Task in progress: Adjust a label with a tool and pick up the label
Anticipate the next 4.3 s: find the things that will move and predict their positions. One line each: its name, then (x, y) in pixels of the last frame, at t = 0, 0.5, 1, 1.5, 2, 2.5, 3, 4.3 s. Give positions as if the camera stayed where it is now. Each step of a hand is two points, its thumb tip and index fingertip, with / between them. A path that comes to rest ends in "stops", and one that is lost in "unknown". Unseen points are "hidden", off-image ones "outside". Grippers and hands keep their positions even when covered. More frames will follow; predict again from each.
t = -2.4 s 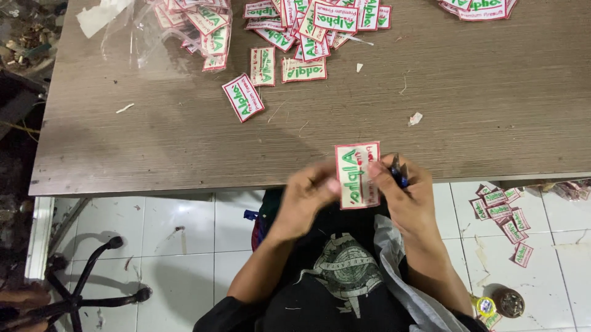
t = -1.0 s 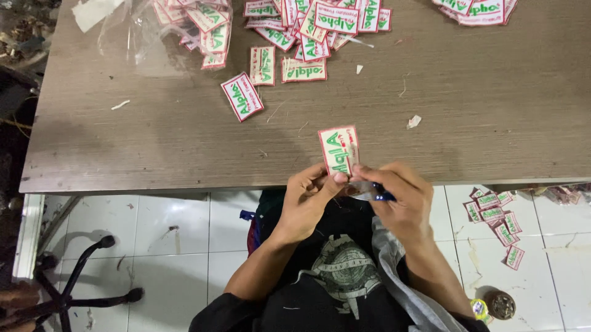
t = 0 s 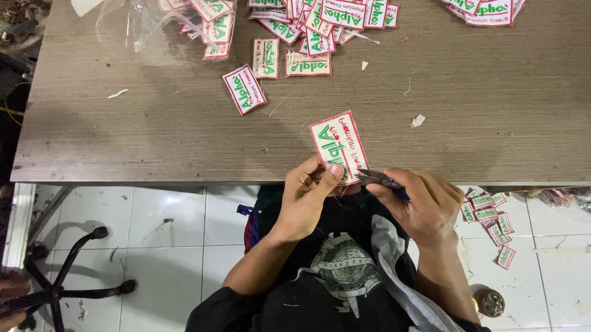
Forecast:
red-bordered Alpha label: (340, 150) (339, 151) (333, 151) (339, 158) (333, 155) (325, 145) (342, 156) (331, 156)
blue thread snips: (385, 183) (386, 183) (382, 182) (378, 198) (370, 205) (398, 189) (391, 185) (390, 184)
left hand: (343, 163)/(347, 151) (345, 165)/(346, 152) (338, 168)/(337, 150) (343, 171)/(343, 154) (341, 168)/(341, 151) (329, 155)/(332, 149) (350, 169)/(349, 164) (336, 168)/(336, 151)
right hand: (372, 181)/(388, 174) (373, 181)/(389, 174) (370, 179)/(388, 174) (355, 184)/(370, 162) (368, 184)/(359, 174) (386, 189)/(387, 181) (350, 185)/(370, 162) (377, 185)/(396, 179)

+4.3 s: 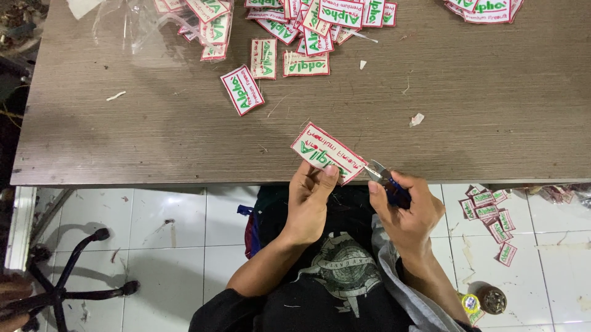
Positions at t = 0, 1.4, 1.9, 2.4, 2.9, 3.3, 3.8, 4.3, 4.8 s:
red-bordered Alpha label: (329, 155) (329, 155) (332, 156) (359, 187) (354, 181) (356, 184) (353, 184) (369, 192) (365, 195)
blue thread snips: (388, 183) (370, 193) (459, 169) (417, 179) (392, 181) (383, 181) (371, 180) (418, 166) (396, 184)
left hand: (334, 167)/(334, 150) (333, 167)/(335, 160) (340, 166)/(340, 158) (316, 169)/(314, 139) (347, 173)/(343, 153) (348, 178)/(345, 155) (352, 181)/(348, 161) (360, 179)/(357, 164) (366, 189)/(354, 156)
right hand: (374, 183)/(394, 178) (361, 191)/(373, 188) (447, 151)/(423, 159) (382, 177)/(384, 187) (383, 186)/(390, 178) (374, 183)/(391, 176) (362, 179)/(378, 171) (409, 164)/(413, 157) (370, 180)/(372, 191)

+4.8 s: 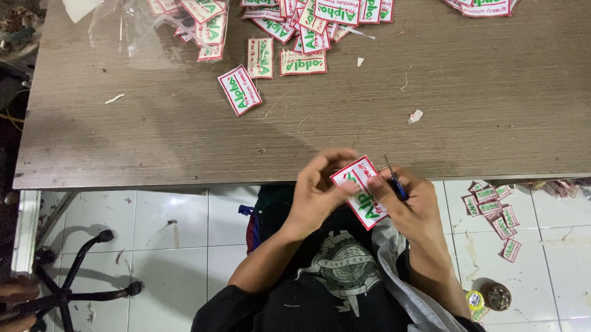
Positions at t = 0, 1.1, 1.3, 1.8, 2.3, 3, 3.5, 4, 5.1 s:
red-bordered Alpha label: (365, 192) (356, 197) (351, 198) (342, 206) (347, 188) (350, 179) (344, 168) (346, 167) (351, 169)
blue thread snips: (396, 181) (391, 187) (388, 183) (393, 192) (396, 195) (371, 198) (416, 196) (381, 191) (397, 192)
left hand: (365, 186)/(353, 153) (356, 178)/(358, 173) (354, 180)/(357, 177) (352, 191)/(355, 189) (344, 171)/(349, 167) (348, 171)/(355, 178) (336, 158)/(347, 167) (336, 164)/(346, 163) (340, 165)/(351, 166)
right hand: (369, 177)/(372, 188) (384, 185)/(393, 183) (375, 184)/(385, 173) (381, 192)/(393, 183) (382, 197)/(395, 185) (370, 184)/(366, 177) (418, 208)/(402, 191) (366, 188)/(383, 188) (405, 202)/(399, 194)

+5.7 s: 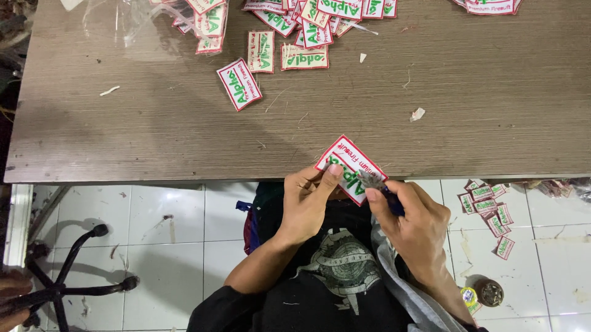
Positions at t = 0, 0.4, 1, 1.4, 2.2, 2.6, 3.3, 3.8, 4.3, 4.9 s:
red-bordered Alpha label: (351, 170) (352, 171) (353, 171) (355, 175) (357, 175) (335, 164) (336, 159) (340, 161) (346, 165) (345, 168)
blue thread snips: (382, 190) (385, 192) (383, 190) (398, 189) (433, 175) (387, 179) (404, 188) (397, 197) stops
left hand: (338, 167)/(348, 178) (339, 167)/(342, 186) (344, 168)/(352, 167) (346, 167)/(356, 166) (366, 190)/(361, 181) (352, 176)/(346, 169) (351, 173)/(343, 165) (350, 175)/(349, 172) (355, 182)/(357, 174) (356, 181)/(353, 178)
right hand: (371, 193)/(389, 188) (370, 193)/(390, 191) (367, 189)/(386, 191) (373, 178)/(392, 176) (430, 154)/(434, 155) (378, 183)/(391, 163) (385, 193)/(404, 177) (382, 194)/(401, 189) (380, 204)/(398, 190) (382, 205)/(392, 188)

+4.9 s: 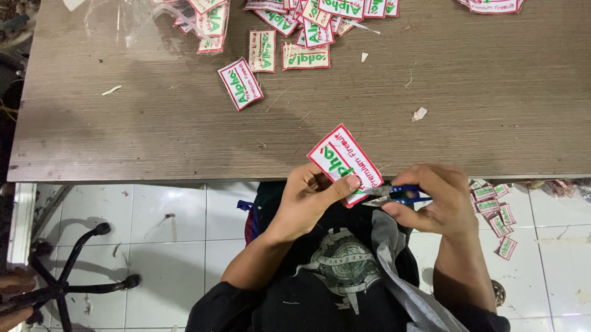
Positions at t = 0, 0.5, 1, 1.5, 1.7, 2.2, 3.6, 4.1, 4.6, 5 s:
red-bordered Alpha label: (345, 165) (346, 163) (348, 169) (349, 168) (347, 166) (358, 172) (333, 159) (341, 161) (345, 166) (338, 167)
blue thread snips: (397, 195) (410, 220) (389, 178) (458, 152) (405, 178) (408, 170) (391, 183) (393, 194) (430, 137) (387, 180)
left hand: (357, 179)/(354, 176) (357, 176)/(354, 175) (361, 184)/(356, 179) (359, 180)/(337, 197) (363, 180)/(356, 175) (360, 178)/(352, 182) (352, 170)/(344, 169) (359, 172)/(352, 167) (354, 181)/(349, 183) (352, 176)/(348, 187)
right hand: (383, 202)/(393, 185) (391, 226)/(399, 207) (371, 170)/(377, 163) (444, 131)/(438, 136) (380, 174)/(378, 159) (391, 170)/(388, 173) (377, 184)/(395, 178) (371, 184)/(376, 176) (414, 131)/(423, 131) (372, 181)/(392, 172)

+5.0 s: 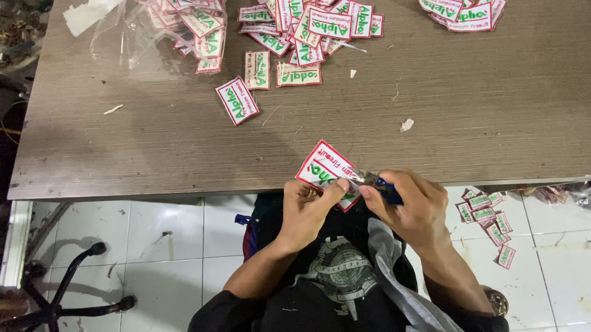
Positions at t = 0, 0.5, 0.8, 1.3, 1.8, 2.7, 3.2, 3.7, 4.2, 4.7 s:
red-bordered Alpha label: (331, 174) (332, 177) (339, 181) (348, 175) (347, 183) (348, 198) (350, 202) (345, 184) (347, 179) (351, 180)
blue thread snips: (378, 185) (378, 188) (391, 189) (391, 184) (388, 190) (398, 187) (385, 188) (380, 202) (368, 184) (368, 186)
left hand: (344, 182)/(341, 194) (347, 186)/(347, 188) (353, 188)/(350, 195) (263, 130)/(224, 105) (335, 169)/(336, 159) (336, 182)/(309, 136) (347, 187)/(333, 148) (334, 170)/(330, 164) (340, 165)/(343, 158) (343, 168)/(347, 161)
right hand: (364, 187)/(382, 178) (365, 188)/(379, 189) (354, 187)/(365, 187) (365, 174)/(367, 185) (375, 198)/(384, 185) (381, 183)/(393, 176) (356, 178)/(360, 176) (372, 209)/(376, 201) (356, 185)/(368, 184) (356, 187)/(368, 186)

